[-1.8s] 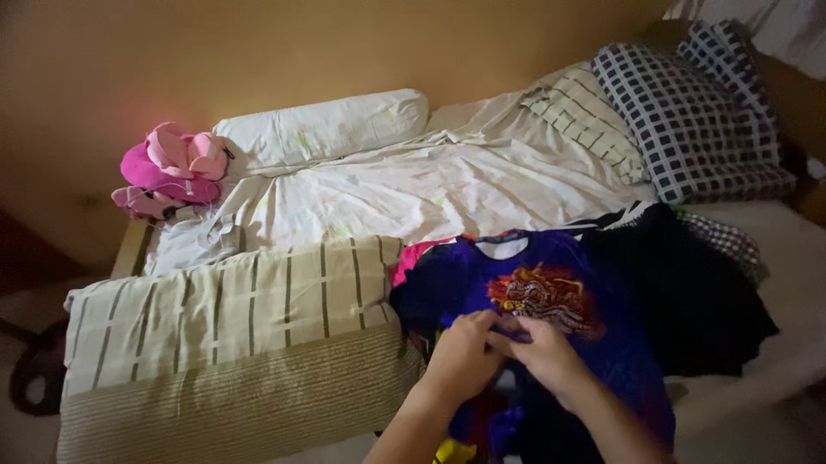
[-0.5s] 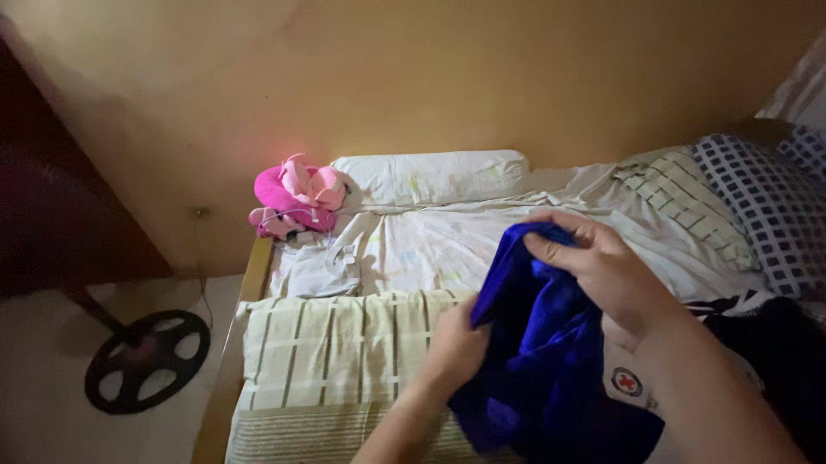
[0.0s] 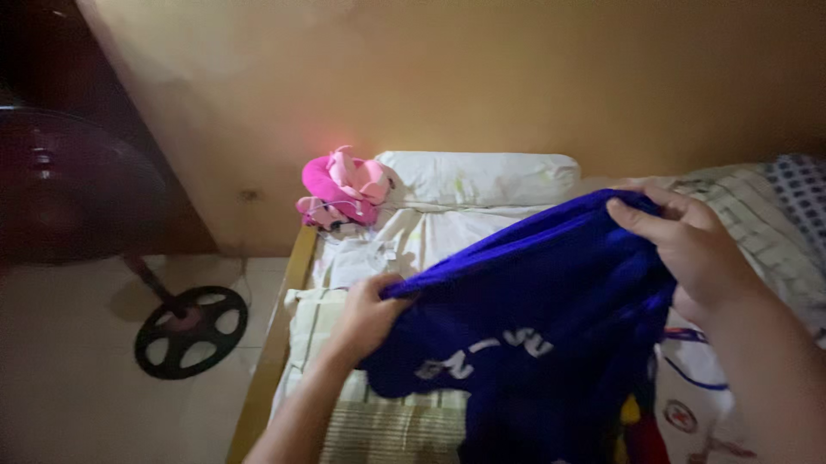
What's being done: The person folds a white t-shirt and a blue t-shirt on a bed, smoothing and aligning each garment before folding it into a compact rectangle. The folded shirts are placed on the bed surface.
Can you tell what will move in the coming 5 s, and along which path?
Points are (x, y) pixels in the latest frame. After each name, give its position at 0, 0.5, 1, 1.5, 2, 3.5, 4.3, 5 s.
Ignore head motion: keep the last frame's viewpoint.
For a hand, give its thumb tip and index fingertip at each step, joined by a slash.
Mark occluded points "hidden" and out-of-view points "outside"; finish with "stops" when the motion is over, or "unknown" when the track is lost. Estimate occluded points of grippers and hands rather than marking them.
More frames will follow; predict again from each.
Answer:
blue printed t-shirt: (536, 329) (465, 326) (446, 323) (444, 332) (443, 326) (442, 374) stops
left hand: (410, 300)/(408, 294) (338, 296)/(329, 285) (337, 261)/(338, 238) (317, 267)/(314, 257) (321, 251)/(321, 232) (268, 362)/(270, 369) (251, 430)/(231, 439) (284, 395)/(273, 391)
right hand: (616, 203)/(613, 196) (596, 273)/(599, 269) (541, 263)/(538, 265) (550, 275)/(543, 262) (560, 276)/(562, 266) (600, 415)/(615, 424) (612, 399)/(623, 401) (602, 385)/(612, 381)

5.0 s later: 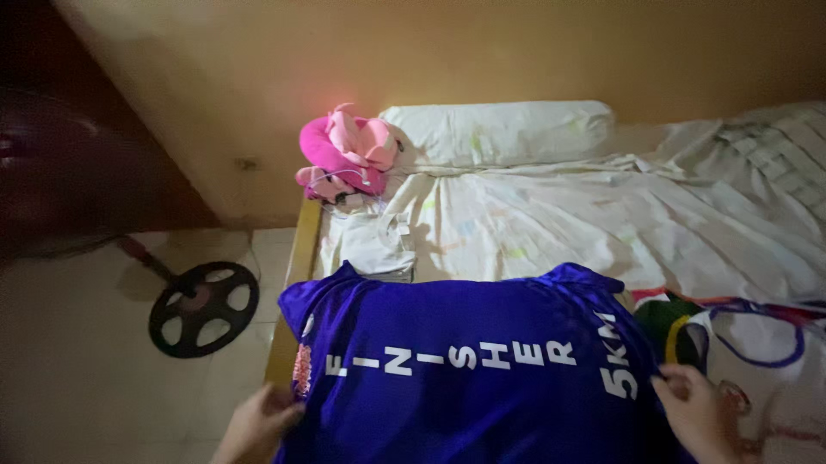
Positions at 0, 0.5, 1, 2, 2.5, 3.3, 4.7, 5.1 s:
blue printed t-shirt: (471, 380) (459, 356) (456, 353) (463, 345) (472, 354) (480, 335) (484, 383) (473, 389)
left hand: (302, 408)/(290, 401) (338, 334)/(326, 324) (342, 342)/(331, 329) (350, 302)/(318, 281) (354, 287)/(326, 283) (340, 261)/(332, 267) (327, 393)/(312, 373) (317, 342)/(284, 337)
right hand: (657, 381)/(668, 374) (584, 348)/(592, 328) (580, 336)/(585, 321) (567, 303)/(578, 269) (584, 298)/(604, 278) (587, 279)/(600, 271) (647, 405)/(651, 383) (625, 398)/(624, 392)

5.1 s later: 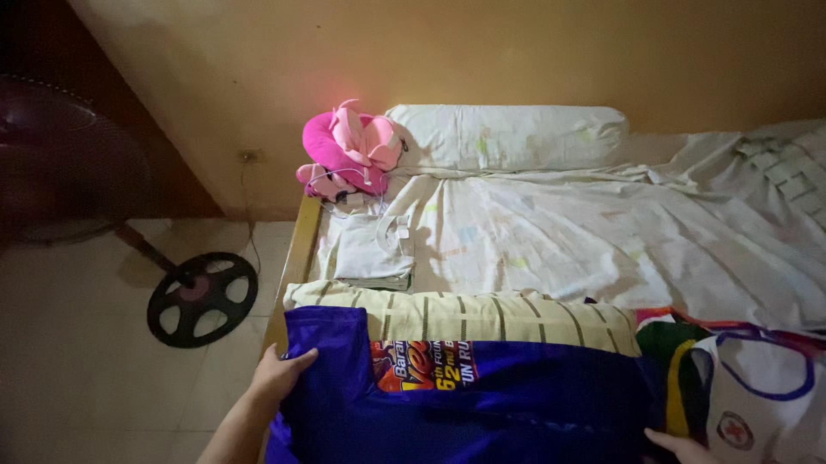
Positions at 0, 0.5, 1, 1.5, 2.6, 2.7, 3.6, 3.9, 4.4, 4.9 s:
blue printed t-shirt: (471, 406) (482, 403) (472, 403) (482, 401) (484, 391) (490, 392) (490, 394) (485, 403) (483, 392) (485, 398)
left hand: (314, 351)/(281, 344) (282, 392)/(290, 394) (299, 386)/(283, 367) (303, 347)/(293, 348) (321, 305)/(310, 286) (319, 317)/(300, 294) (309, 378)/(291, 370) (298, 399)/(295, 394) (320, 342)/(296, 323) (308, 328)/(315, 347)
right hand: (628, 423)/(627, 416) (644, 431)/(625, 380) (636, 373)/(648, 372) (667, 349)/(648, 356) (662, 312)/(648, 316) (671, 314)/(663, 322) (681, 372)/(657, 357) (693, 392)/(672, 377) (650, 366)/(657, 372) (654, 347)/(661, 351)

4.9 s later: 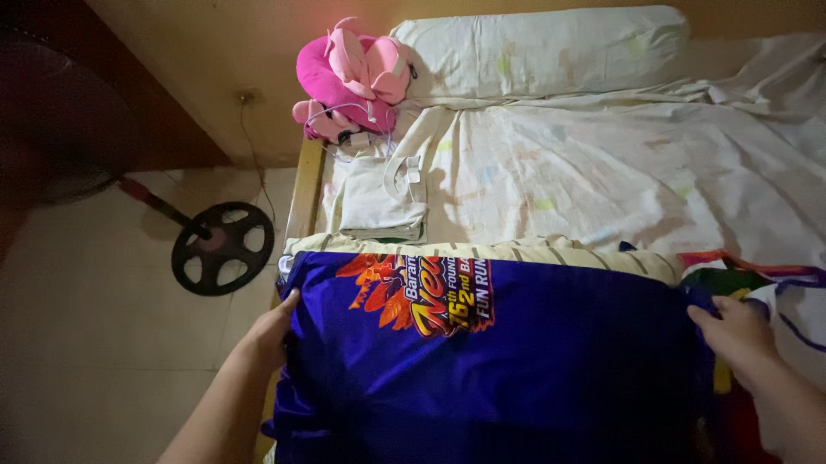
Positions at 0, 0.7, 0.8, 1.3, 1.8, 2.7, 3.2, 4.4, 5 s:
blue printed t-shirt: (490, 363) (500, 352) (500, 347) (500, 339) (499, 343) (489, 354) (485, 354) (481, 367) (471, 362)
left hand: (298, 290)/(310, 308) (260, 242)/(277, 254) (249, 234)/(267, 250) (243, 223)/(237, 218) (245, 220)/(242, 212) (294, 360)/(291, 373) (300, 388)/(291, 390) (447, 450)/(437, 436) (441, 438)/(446, 422)
right hand: (691, 309)/(698, 314) (734, 289)/(714, 302) (726, 291)/(707, 285) (738, 253)/(715, 272) (721, 259)/(713, 272) (702, 312)/(732, 305) (662, 361)/(691, 366) (475, 437)/(479, 418) (497, 455)/(477, 429)

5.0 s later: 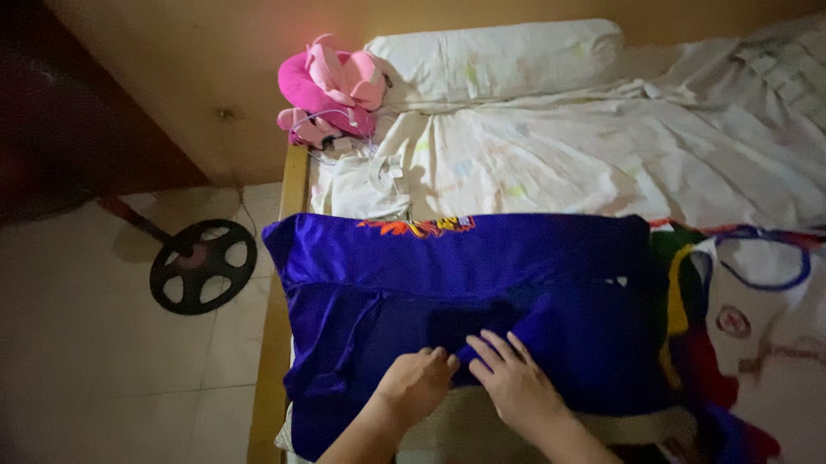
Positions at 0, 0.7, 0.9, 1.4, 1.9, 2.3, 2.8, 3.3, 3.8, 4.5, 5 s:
blue printed t-shirt: (467, 309) (479, 318) (484, 320) (483, 335) (480, 336) (483, 339) (482, 329) (484, 324) (489, 321) (485, 322) (466, 322)
left hand: (446, 379)/(449, 366) (440, 382)/(435, 376) (442, 396)/(442, 391) (455, 426)/(439, 400) (434, 313)/(434, 277) (490, 280)/(490, 249) (489, 219)/(482, 214) (493, 217)/(487, 218) (465, 226)/(455, 219) (284, 288)/(259, 284) (279, 275)/(288, 276)
right hand: (496, 382)/(477, 364) (517, 390)/(495, 380) (522, 397)/(497, 381) (517, 388)/(515, 372) (634, 288)/(661, 291) (639, 278)/(678, 268) (643, 270)/(661, 287) (636, 233)/(632, 248) (648, 232)/(636, 235) (461, 259)/(454, 233) (368, 274)/(356, 250)

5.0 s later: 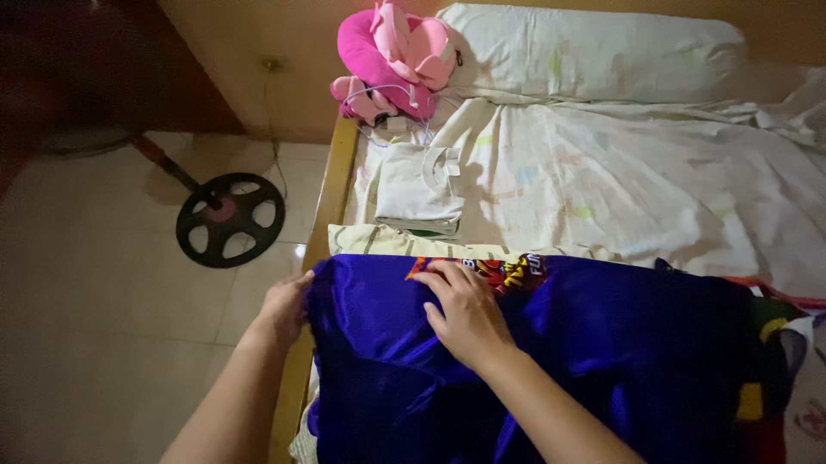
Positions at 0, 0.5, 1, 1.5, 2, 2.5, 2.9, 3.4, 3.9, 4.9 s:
blue printed t-shirt: (523, 371) (511, 358) (522, 355) (535, 361) (541, 366) (544, 367) (541, 369) (527, 371) (523, 369) (532, 379)
left hand: (315, 271)/(323, 272) (302, 225)/(302, 214) (320, 245)/(313, 237) (330, 246)/(320, 232) (438, 256)/(432, 248) (463, 259)/(450, 255) (471, 256)/(465, 239) (587, 397)/(599, 345) (573, 363)/(581, 356) (410, 406)/(391, 356)
right hand: (426, 307)/(417, 277) (421, 254)/(428, 250) (452, 257)/(454, 249) (554, 261)/(551, 254) (650, 276)/(652, 260) (681, 291)/(699, 265) (704, 297)/(750, 269) (715, 353)/(742, 369) (743, 378)/(735, 361) (430, 396)/(414, 354)

